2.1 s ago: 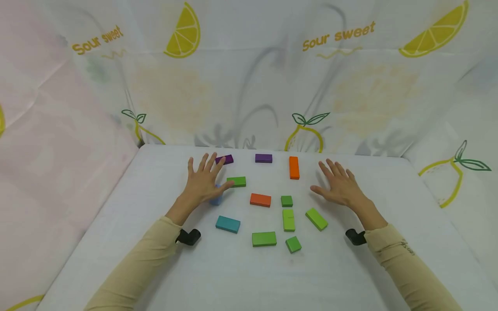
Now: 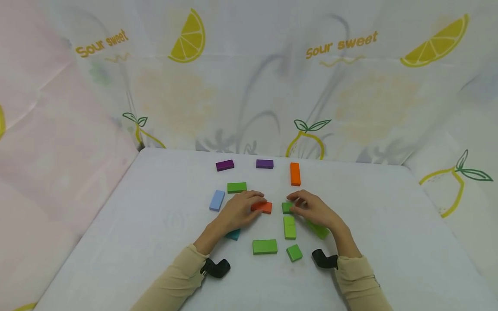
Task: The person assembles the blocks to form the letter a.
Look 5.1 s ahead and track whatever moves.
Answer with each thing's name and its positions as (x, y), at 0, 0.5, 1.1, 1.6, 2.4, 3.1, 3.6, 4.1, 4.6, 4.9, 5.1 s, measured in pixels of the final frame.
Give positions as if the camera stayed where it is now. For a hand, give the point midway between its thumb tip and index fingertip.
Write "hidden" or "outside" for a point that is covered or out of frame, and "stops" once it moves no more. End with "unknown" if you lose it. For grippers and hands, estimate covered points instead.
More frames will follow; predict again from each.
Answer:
red-orange rectangular block: (262, 207) (263, 207) (263, 204) (265, 195) stops
small green square block: (288, 208) (288, 208) (288, 208) (288, 208) (288, 204) (285, 198) (285, 196) stops
left hand: (260, 208) (260, 208) (261, 205) (264, 196) stops
right hand: (285, 205) (285, 206) (284, 209) (284, 209) (285, 206) (282, 199) (282, 196) (280, 195) stops

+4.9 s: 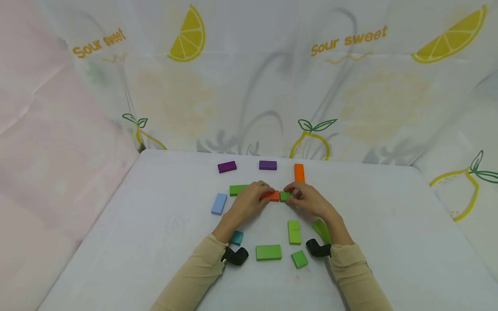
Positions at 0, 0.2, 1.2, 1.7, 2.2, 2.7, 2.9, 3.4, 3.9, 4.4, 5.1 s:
green rectangular block: (237, 189) (237, 189) (237, 189) (237, 189) (237, 189) (240, 190) (240, 191) (240, 190) (243, 193) (247, 195) (251, 194)
left hand: (268, 197) (269, 196) (269, 196) (253, 186) (240, 190) (242, 191) (242, 191) (241, 190) (244, 194) (248, 196) (251, 195)

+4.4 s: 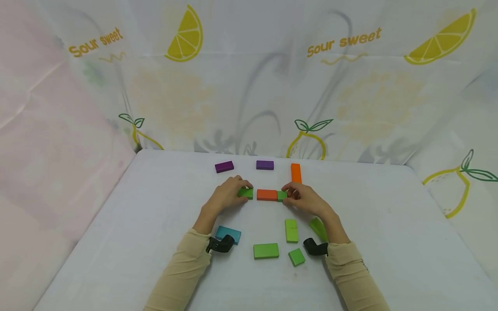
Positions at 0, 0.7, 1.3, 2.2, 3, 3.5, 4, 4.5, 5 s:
right hand: (279, 198) (279, 197) (280, 197) (279, 198) (279, 197) (279, 197) (284, 189) (297, 171) (294, 167)

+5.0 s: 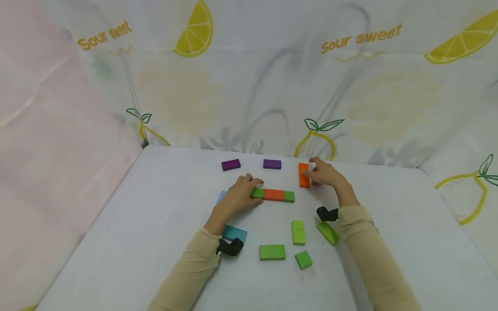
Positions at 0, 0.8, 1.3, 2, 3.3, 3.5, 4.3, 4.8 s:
long bright orange block: (304, 175) (305, 176) (303, 176) (300, 176) (291, 178) stops
right hand: (303, 167) (299, 169) (298, 169) (295, 170) (286, 170) stops

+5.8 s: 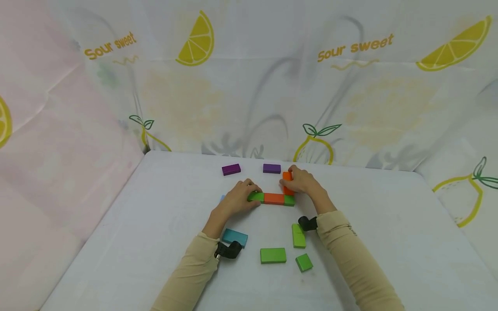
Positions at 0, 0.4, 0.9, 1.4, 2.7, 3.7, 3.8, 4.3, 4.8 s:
left hand: (257, 199) (257, 199) (257, 198) (259, 199) (262, 199) (263, 191) (263, 186) (269, 174) (269, 167)
right hand: (282, 176) (285, 178) (284, 190) (285, 189) (284, 193) stops

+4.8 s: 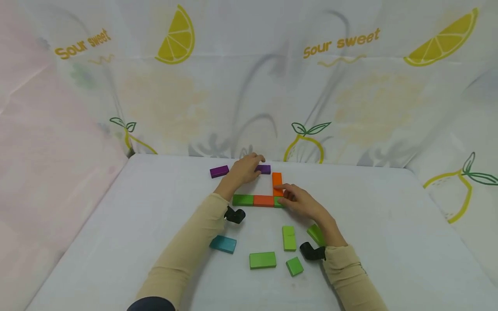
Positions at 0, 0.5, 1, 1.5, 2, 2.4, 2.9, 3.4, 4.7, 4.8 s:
left hand: (259, 168) (259, 168) (258, 169) (255, 170) (256, 170) (257, 170) (258, 172) (258, 171) (227, 163) (222, 163)

